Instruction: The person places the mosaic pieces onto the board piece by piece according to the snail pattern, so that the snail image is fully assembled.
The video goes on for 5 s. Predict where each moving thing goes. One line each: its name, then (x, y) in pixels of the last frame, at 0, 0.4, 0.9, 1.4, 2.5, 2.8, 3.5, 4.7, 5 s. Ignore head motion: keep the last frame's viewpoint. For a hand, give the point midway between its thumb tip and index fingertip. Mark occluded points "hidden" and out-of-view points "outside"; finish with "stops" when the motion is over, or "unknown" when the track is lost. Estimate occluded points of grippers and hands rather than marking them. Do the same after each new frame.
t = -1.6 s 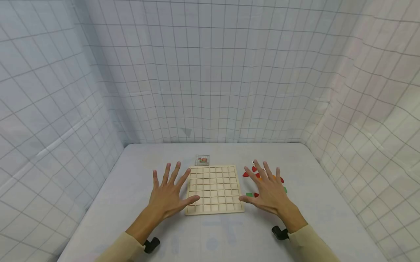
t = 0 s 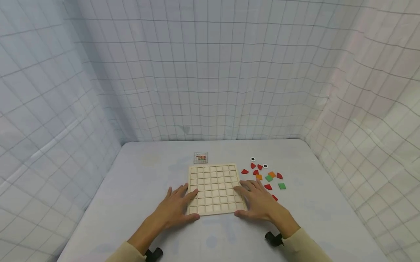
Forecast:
wooden grid board: (216, 189) (222, 192) stops
black and white eye piece: (253, 159) (253, 159) (253, 159) (253, 159) (253, 159) (253, 159) (244, 161) (210, 177) (209, 178)
left hand: (192, 202) (197, 206) stops
right hand: (228, 200) (234, 204) (244, 174) (247, 159) (247, 159) (246, 159) (237, 162) (202, 179) (203, 178)

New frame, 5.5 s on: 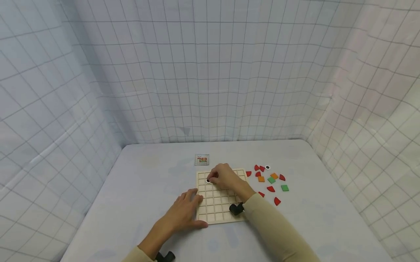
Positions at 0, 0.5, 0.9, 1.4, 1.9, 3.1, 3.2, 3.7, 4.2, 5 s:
black and white eye piece: (268, 167) (268, 167) (268, 167) (268, 167) (267, 168) (268, 167) (268, 167) (262, 166) (244, 169) (221, 178)
right hand: (202, 179) (211, 175) (234, 169) (251, 167) (259, 167) (259, 168) (259, 167) (253, 166) (236, 169) (213, 180)

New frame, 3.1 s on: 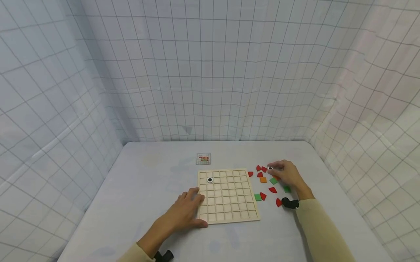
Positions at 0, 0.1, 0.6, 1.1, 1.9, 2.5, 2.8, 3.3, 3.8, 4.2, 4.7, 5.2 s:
black and white eye piece: (270, 168) (270, 167) (264, 166) (246, 169) (223, 178) (220, 179) stops
right hand: (262, 169) (262, 168) (255, 166) (238, 169) (215, 179) (213, 180) (212, 179) (210, 179) (214, 177) (232, 171) (243, 173) (242, 173)

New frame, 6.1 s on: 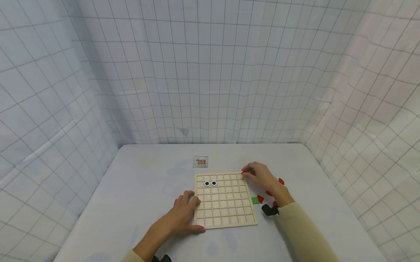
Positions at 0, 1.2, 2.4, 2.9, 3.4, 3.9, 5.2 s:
red quarter-circle piece: (244, 173) (225, 178) (207, 188) stops
right hand: (236, 174) (218, 178) (200, 186) (200, 188) (201, 189) (201, 191) (246, 169)

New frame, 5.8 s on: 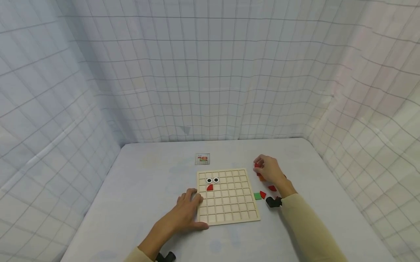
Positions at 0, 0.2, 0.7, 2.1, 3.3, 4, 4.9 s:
red quarter-circle piece: (257, 165) (257, 164) (243, 167) (217, 187) stops
right hand: (247, 166) (246, 165) (235, 169) (210, 185) (227, 173) (252, 166) (260, 178)

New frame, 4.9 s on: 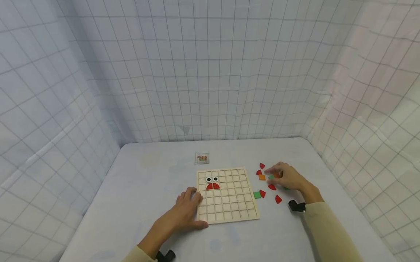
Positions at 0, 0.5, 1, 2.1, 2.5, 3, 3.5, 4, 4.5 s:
green square piece: (271, 178) (272, 177) (272, 178) (255, 177) (242, 184) (226, 193) (220, 194) stops
right hand: (259, 178) (260, 179) (263, 179) (247, 180) (234, 185) (219, 193) (214, 195) stops

